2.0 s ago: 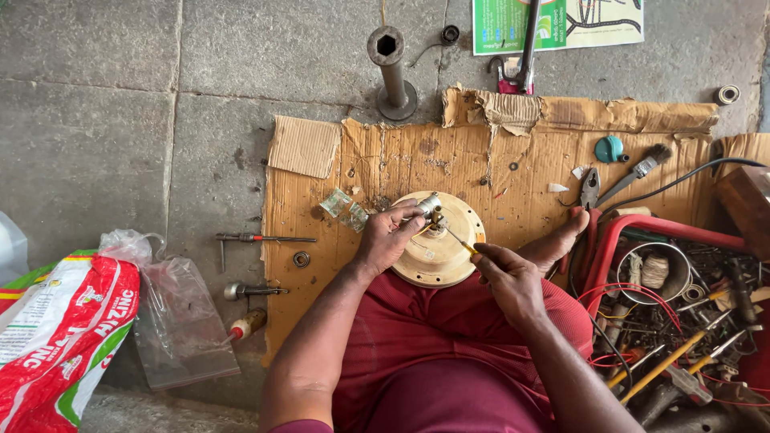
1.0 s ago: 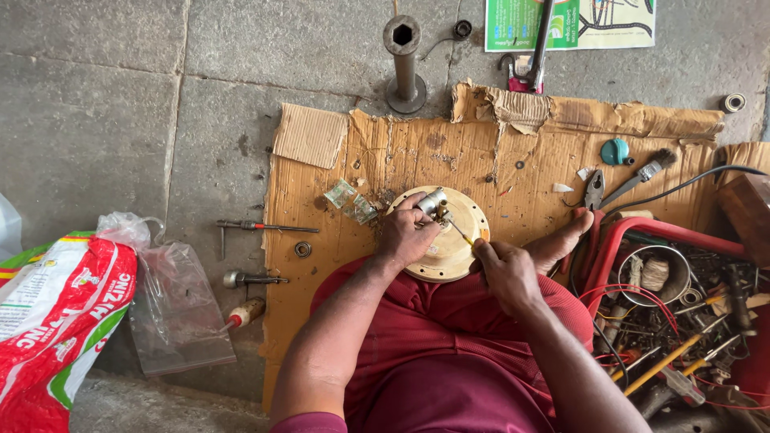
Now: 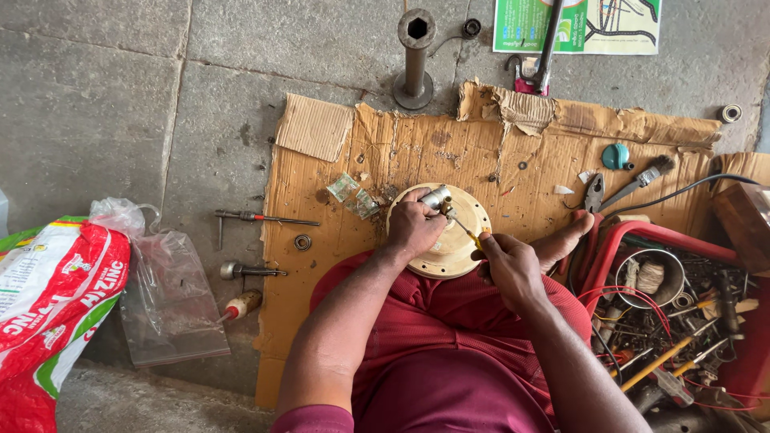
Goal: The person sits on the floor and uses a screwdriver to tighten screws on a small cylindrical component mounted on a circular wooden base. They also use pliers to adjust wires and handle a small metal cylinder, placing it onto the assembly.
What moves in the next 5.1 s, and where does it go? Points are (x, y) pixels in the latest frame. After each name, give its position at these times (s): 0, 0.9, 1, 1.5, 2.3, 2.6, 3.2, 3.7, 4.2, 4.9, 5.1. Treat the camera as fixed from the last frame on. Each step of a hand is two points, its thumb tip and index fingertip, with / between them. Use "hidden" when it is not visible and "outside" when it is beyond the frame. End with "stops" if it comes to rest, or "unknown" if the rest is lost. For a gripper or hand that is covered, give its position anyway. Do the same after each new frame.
yellow-handled screwdriver: (475, 239) (474, 237) (473, 240) (472, 239) (474, 242) (473, 242) (475, 236) (477, 237) (478, 237) (480, 234) (491, 246)
left hand: (441, 218)/(437, 218) (442, 220)/(439, 219) (442, 220)/(439, 220) (441, 221)/(439, 222) (442, 219)/(439, 216) (442, 218)/(436, 216) (444, 221)/(428, 197) (450, 217)/(428, 194) (453, 214)/(430, 193) (457, 216)/(440, 203) (457, 217)/(450, 211)
right hand: (486, 235)/(475, 243) (477, 242)/(483, 235) (483, 237)/(476, 240) (477, 243)/(480, 243) (484, 236)/(479, 246) (480, 241)/(477, 250) (485, 238)/(481, 250) (484, 238)/(482, 247) (481, 240)/(486, 240) (486, 241)/(492, 240) (485, 245)/(486, 255)

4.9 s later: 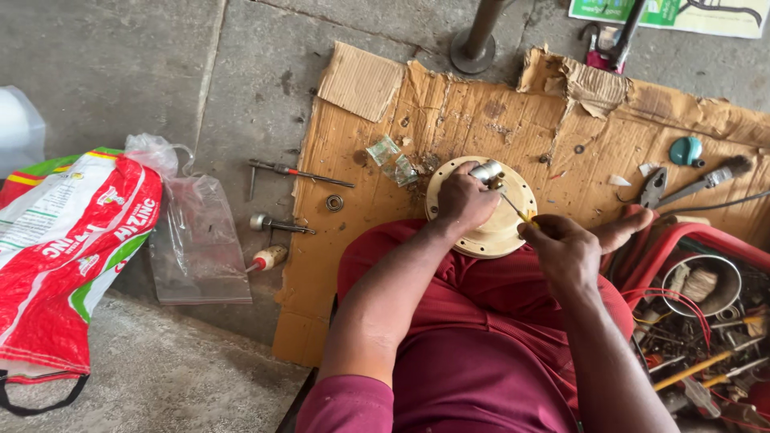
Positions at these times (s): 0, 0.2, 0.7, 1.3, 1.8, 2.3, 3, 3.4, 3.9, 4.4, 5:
round cream motor housing with capacitor: (484, 210) (487, 210) (493, 203) (496, 201) (494, 200) (503, 196) (487, 224) (489, 224) (501, 226) (497, 226) (499, 232)
yellow-handled screwdriver: (522, 215) (530, 228) (535, 215) (532, 209) (536, 209) (549, 213) (533, 203) (533, 203) (556, 206) (535, 225) (542, 217)
left hand: (497, 193)/(479, 178) (496, 195)/(489, 187) (496, 189)/(491, 186) (497, 187)/(489, 182) (491, 187)/(486, 186) (494, 181)/(492, 181) (444, 206)/(443, 222) (451, 219)/(454, 225) (511, 188)/(502, 181) (506, 191)/(505, 191) (501, 199)/(499, 201)
right hand: (529, 224)/(533, 222) (525, 227)/(522, 237) (535, 215)/(541, 215) (536, 211)/(530, 225) (535, 211)/(541, 207) (546, 220)/(545, 210) (532, 204)/(534, 206) (533, 207)/(536, 205) (557, 213)/(560, 206) (537, 235)/(541, 224) (555, 225)/(555, 220)

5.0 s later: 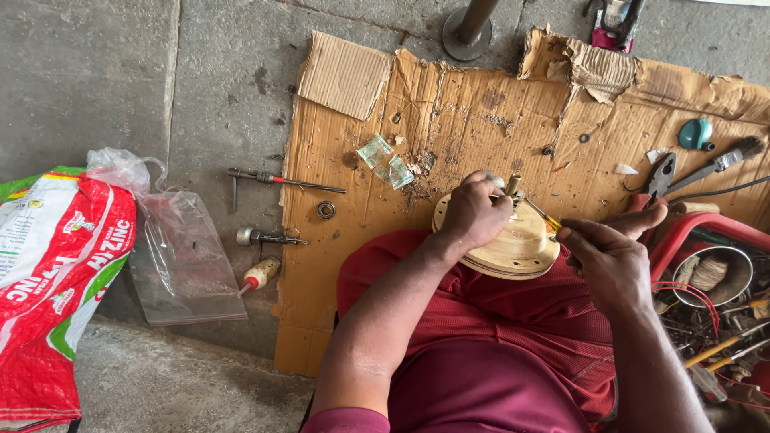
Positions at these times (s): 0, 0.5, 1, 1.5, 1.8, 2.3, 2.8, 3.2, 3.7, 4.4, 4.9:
yellow-handled screwdriver: (551, 221) (553, 218) (554, 211) (559, 215) (560, 214) (559, 216) (557, 215) (549, 215) (538, 212) (539, 211) (539, 205)
left hand: (504, 200)/(502, 201) (502, 197)/(499, 190) (507, 192)/(503, 196) (505, 193)/(495, 201) (499, 191)/(491, 198) (495, 184)/(483, 194) (497, 184)/(490, 193) (492, 193)/(485, 196) (491, 194)/(489, 197) (495, 193)/(493, 197) (497, 191)/(491, 198)
right hand: (565, 232)/(565, 225) (569, 229)/(566, 219) (569, 224)/(565, 213) (572, 224)/(568, 214) (572, 225)/(568, 215) (573, 227)/(569, 215) (570, 226)/(566, 215) (563, 226)/(560, 216) (547, 222)/(549, 210) (546, 224)/(550, 209) (540, 214)/(547, 208)

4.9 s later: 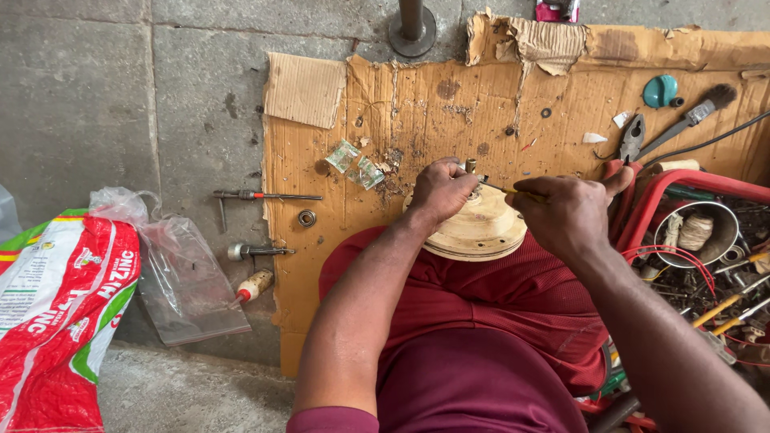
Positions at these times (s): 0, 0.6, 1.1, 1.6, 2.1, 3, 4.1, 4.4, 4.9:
left hand: (473, 183)/(470, 191) (472, 183)/(469, 192) (474, 182)/(471, 190) (471, 184)/(466, 192) (469, 182)/(465, 194) (467, 182)/(464, 194) (487, 189)/(471, 159) (489, 182)/(471, 177) (488, 180)/(476, 173)

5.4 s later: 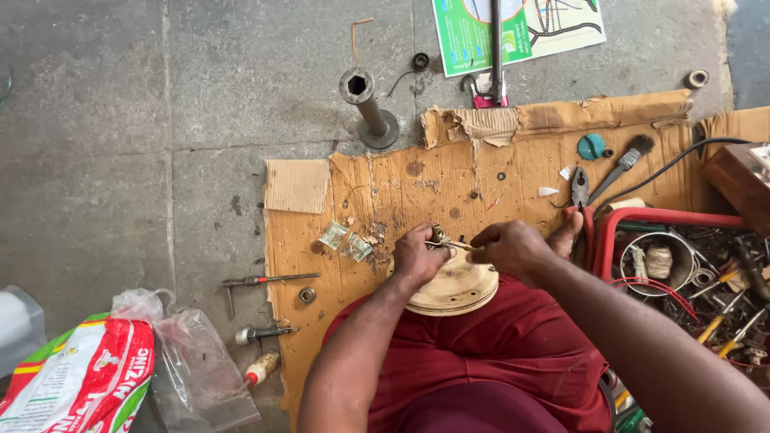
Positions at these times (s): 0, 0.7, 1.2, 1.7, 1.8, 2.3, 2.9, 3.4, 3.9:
round cream motor housing with capacitor: (446, 279) (445, 282) (443, 275) (437, 284) (436, 284) (439, 280) (430, 282) (437, 277) (438, 273)
yellow-handled screwdriver: (469, 248) (468, 247) (495, 256) (438, 241) (440, 235) (452, 218) (446, 234) (491, 239) (484, 243)
left hand: (454, 250)/(441, 245) (452, 254)/(441, 249) (432, 248)/(412, 222) (414, 265)/(405, 246) (418, 265)/(406, 245) (414, 246)/(408, 238) (402, 248)/(401, 242) (427, 257)/(424, 249) (442, 261)/(439, 251)
right hand: (475, 261)/(476, 255) (477, 254)/(480, 246) (493, 241)/(490, 247) (436, 254)/(433, 235) (433, 252)/(436, 240) (430, 241)/(444, 232) (422, 247)/(423, 241) (465, 247)/(467, 245) (465, 261)/(466, 262)

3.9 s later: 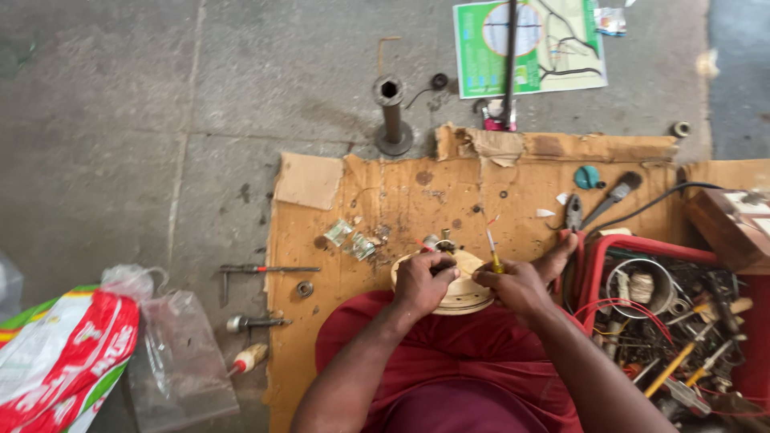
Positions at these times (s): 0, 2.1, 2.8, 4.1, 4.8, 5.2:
round cream motor housing with capacitor: (452, 281) (483, 274) (480, 275) (470, 284) (468, 282) (474, 281)
yellow-handled screwdriver: (496, 260) (488, 219) stops
red-handled pliers: (571, 232) (598, 246) (593, 249) (570, 236) (520, 254) (527, 266)
left hand: (457, 270)/(455, 261) (474, 250)/(461, 252) (470, 244)/(461, 246) (486, 239)/(482, 236) (484, 236)/(482, 236) (488, 238)/(484, 229)
right hand: (478, 274)/(478, 276) (581, 245)/(600, 246) (574, 247)/(595, 257) (561, 305)/(557, 295) (544, 316)/(537, 303) (546, 308)/(547, 304)

